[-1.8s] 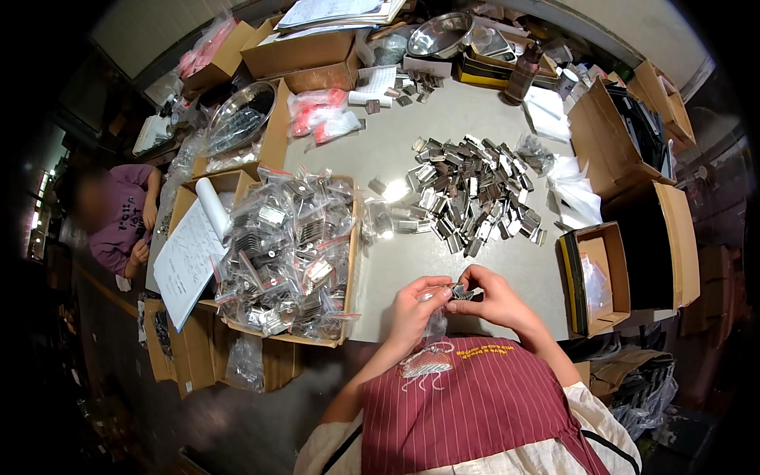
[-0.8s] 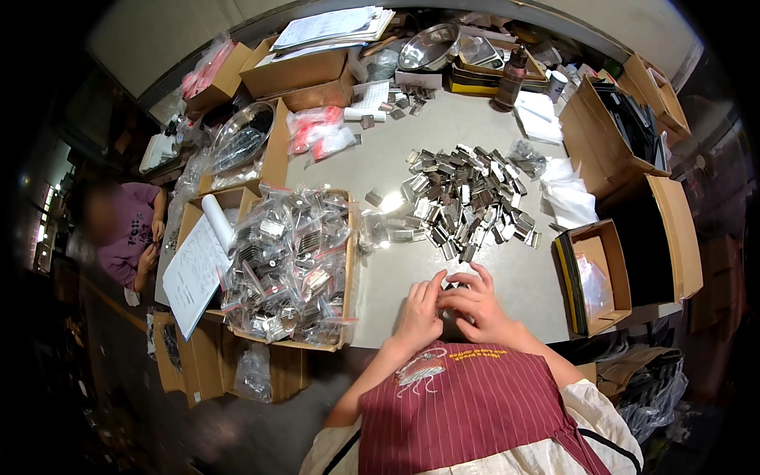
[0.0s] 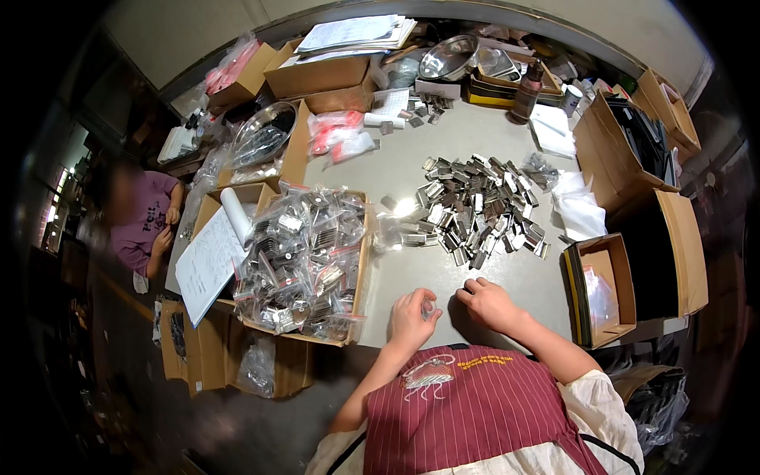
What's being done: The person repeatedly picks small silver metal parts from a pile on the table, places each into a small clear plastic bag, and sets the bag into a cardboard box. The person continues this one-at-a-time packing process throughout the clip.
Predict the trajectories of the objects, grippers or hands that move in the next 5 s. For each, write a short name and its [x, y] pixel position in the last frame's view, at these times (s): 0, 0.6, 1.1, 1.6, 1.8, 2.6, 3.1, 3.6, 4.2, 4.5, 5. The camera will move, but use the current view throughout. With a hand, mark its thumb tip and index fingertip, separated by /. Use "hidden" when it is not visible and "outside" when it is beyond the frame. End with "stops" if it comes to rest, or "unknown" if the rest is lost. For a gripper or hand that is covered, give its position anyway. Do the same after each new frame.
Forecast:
small clear zip bag: [427, 310] [448, 312] [439, 308] [436, 311] [435, 307] [452, 308] [412, 282] [284, 221] hidden hidden hidden
small clear zip bag: hidden hidden hidden hidden hidden hidden hidden hidden hidden [592, 301] [502, 302]
stack of silver metal clips: [457, 307] [453, 313] [439, 308] [437, 312] [433, 310] [418, 297] [404, 287] hidden hidden hidden hidden
left hand: [438, 310]/[432, 299] [458, 320]/[453, 307] [452, 310]/[450, 298] [446, 315]/[444, 296] [436, 313]/[435, 299] [445, 302]/[445, 299] [376, 273]/[377, 270] [286, 231]/[283, 220] [371, 255]/[374, 249] [426, 276]/[429, 266] [502, 292]/[502, 288]
right hand: [471, 309]/[462, 296] [463, 320]/[450, 304] [460, 318]/[432, 289] [460, 319]/[442, 308] [452, 317]/[441, 304] [456, 306]/[456, 299] [474, 287]/[476, 284] [599, 255]/[603, 252] [585, 276]/[591, 279] [599, 278]/[597, 277] [506, 308]/[496, 310]

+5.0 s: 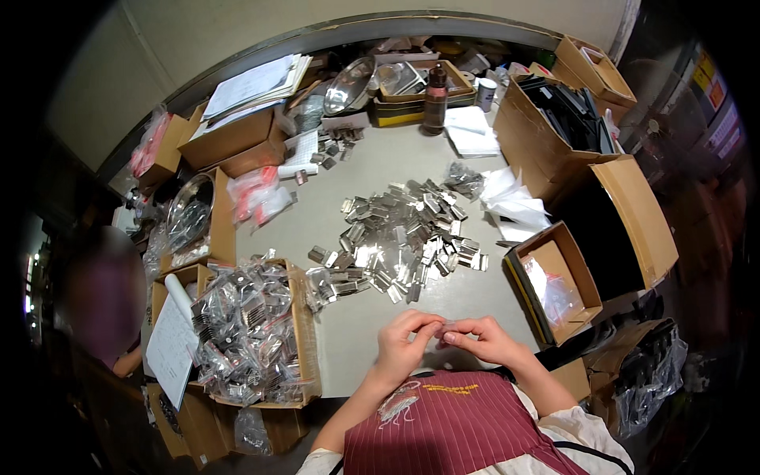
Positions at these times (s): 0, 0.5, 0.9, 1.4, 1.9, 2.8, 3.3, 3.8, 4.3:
small clear zip bag: [443, 332] [409, 336] [404, 335] [398, 329] [416, 335] [424, 334] [419, 340] [391, 330] [394, 332]
stack of silver metal clips: hidden hidden hidden [484, 263] [436, 329] [426, 314] [419, 320] [406, 320] [415, 324]
left hand: [438, 325]/[438, 320] [417, 334]/[402, 333] [404, 334]/[398, 326] [412, 337]/[399, 324] [439, 339]/[423, 335] [428, 331]/[419, 319] [417, 338]/[414, 320] [412, 326]/[401, 329] [412, 329]/[403, 332]
right hand: [449, 337]/[440, 340] [436, 337]/[423, 322] [434, 363]/[407, 349] [490, 265]/[490, 256] [455, 330]/[444, 325] [440, 308]/[439, 313] [436, 313]/[430, 306] [446, 287]/[444, 287] [425, 321]/[424, 304]

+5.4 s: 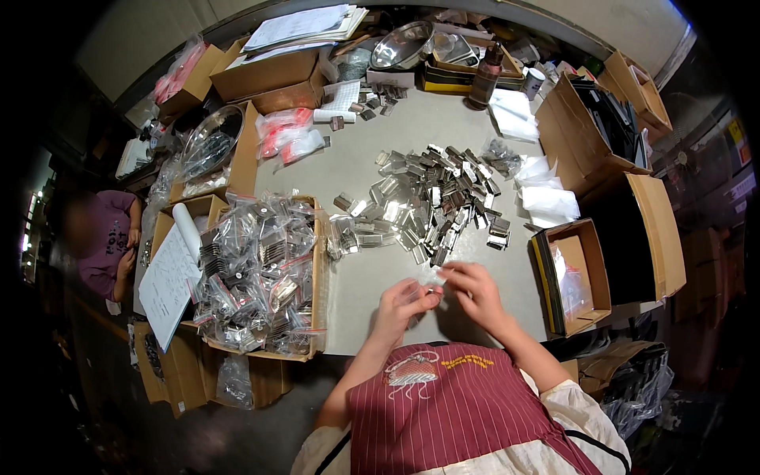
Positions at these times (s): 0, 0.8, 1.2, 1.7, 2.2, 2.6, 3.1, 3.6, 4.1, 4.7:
small clear zip bag: [411, 296] [408, 296] [405, 295] [397, 294] [407, 290] [402, 292] [403, 296] [427, 309] [402, 298] [405, 302]
stack of silver metal clips: [430, 291] [437, 293] [427, 289] [415, 284] [432, 284] [429, 290] [420, 285] [427, 286] [418, 285] [429, 298]
left hand: [435, 294]/[423, 296] [434, 298]/[422, 300] [429, 296]/[416, 299] [420, 291]/[408, 296] [431, 288]/[419, 293] [423, 294]/[413, 297] [424, 294]/[413, 290] [436, 299]/[426, 275] [422, 294]/[409, 288] [428, 305]/[418, 305]
right hand: [454, 293]/[448, 278] [468, 293]/[459, 285] [448, 270]/[446, 260] [475, 259]/[470, 253] [472, 274]/[469, 267] [454, 305]/[445, 294] [464, 265]/[463, 263] [447, 289]/[436, 286] [450, 277]/[453, 272] [443, 300]/[439, 294]

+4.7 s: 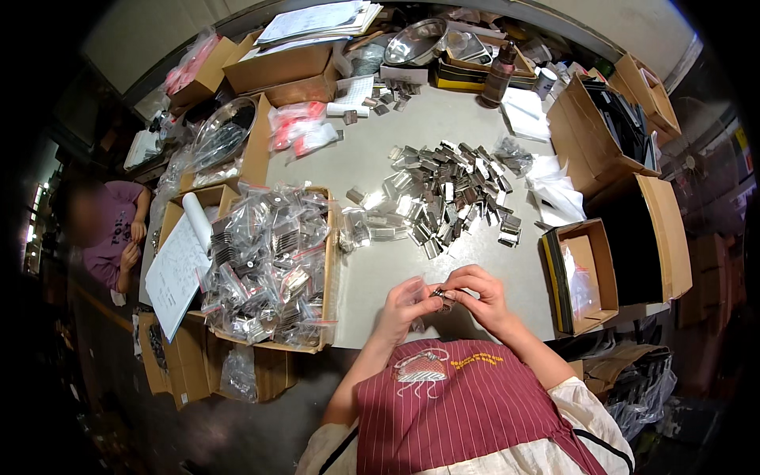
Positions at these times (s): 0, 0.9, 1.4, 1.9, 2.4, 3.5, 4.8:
left hand: [438, 300]/[428, 300] [440, 294]/[430, 299] [434, 294]/[434, 293] [430, 295]/[432, 290] [424, 292]/[431, 293] [417, 300]/[420, 288] [439, 312]/[436, 302]
right hand: [453, 296]/[449, 290] [454, 301]/[449, 296] [454, 302]/[451, 295] [455, 302]/[448, 295] [447, 304]/[446, 295] [452, 314]/[437, 303] [443, 314]/[429, 299]

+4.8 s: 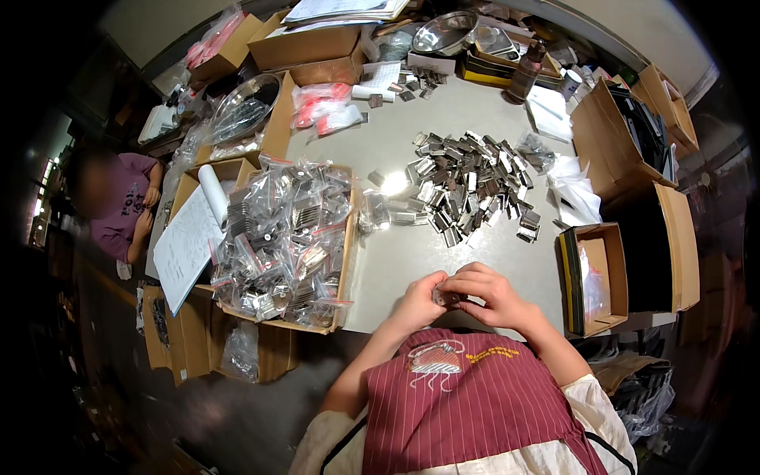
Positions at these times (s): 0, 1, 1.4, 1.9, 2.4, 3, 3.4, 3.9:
small clear zip bag: [443, 294] [437, 285] [442, 283] [442, 285] [434, 291] [440, 289] [445, 292] [382, 252]
stack of silver metal clips: [449, 296] [436, 284] [442, 283] [442, 286] [441, 288] [439, 292] hidden hidden
left hand: [453, 302]/[451, 291] [455, 305]/[460, 280] [458, 299]/[468, 281] [458, 301]/[466, 280] [445, 300]/[448, 287] [431, 284]/[430, 275] [439, 284]/[438, 282] [370, 255]/[372, 241]
right hand: [458, 303]/[447, 286] [455, 294]/[446, 273] [451, 296]/[448, 279] [451, 287]/[450, 280] [447, 303]/[444, 294] [460, 289]/[461, 280] [450, 290]/[452, 283] [476, 275]/[479, 271]

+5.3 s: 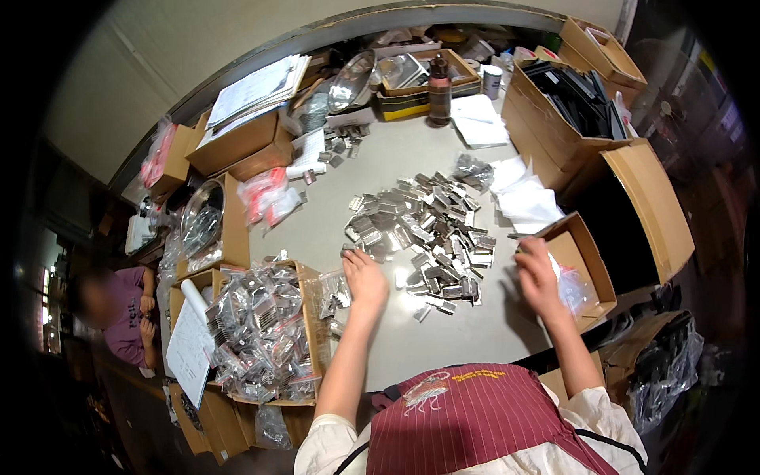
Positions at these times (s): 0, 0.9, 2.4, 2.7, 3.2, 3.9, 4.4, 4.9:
small clear zip bag: hidden [511, 275] [434, 338] [428, 336] [398, 340] [364, 344] [373, 344] [391, 347]
small bunch of silver metal clips: hidden hidden hidden hidden [426, 332] [384, 332] [395, 336] [402, 329]
left hand: [371, 270]/[354, 250] [426, 324]/[417, 300] [434, 347]/[431, 328] [421, 344]/[420, 331] [416, 339]/[413, 333] [381, 339]/[376, 336] [392, 343]/[389, 340] [410, 338]/[398, 331]
right hand: [524, 270]/[519, 260] [526, 274]/[525, 270] [459, 368]/[435, 350] [456, 338]/[445, 328] [439, 330]/[435, 322] [412, 318]/[408, 312] [409, 330]/[395, 329] [432, 319]/[432, 320]

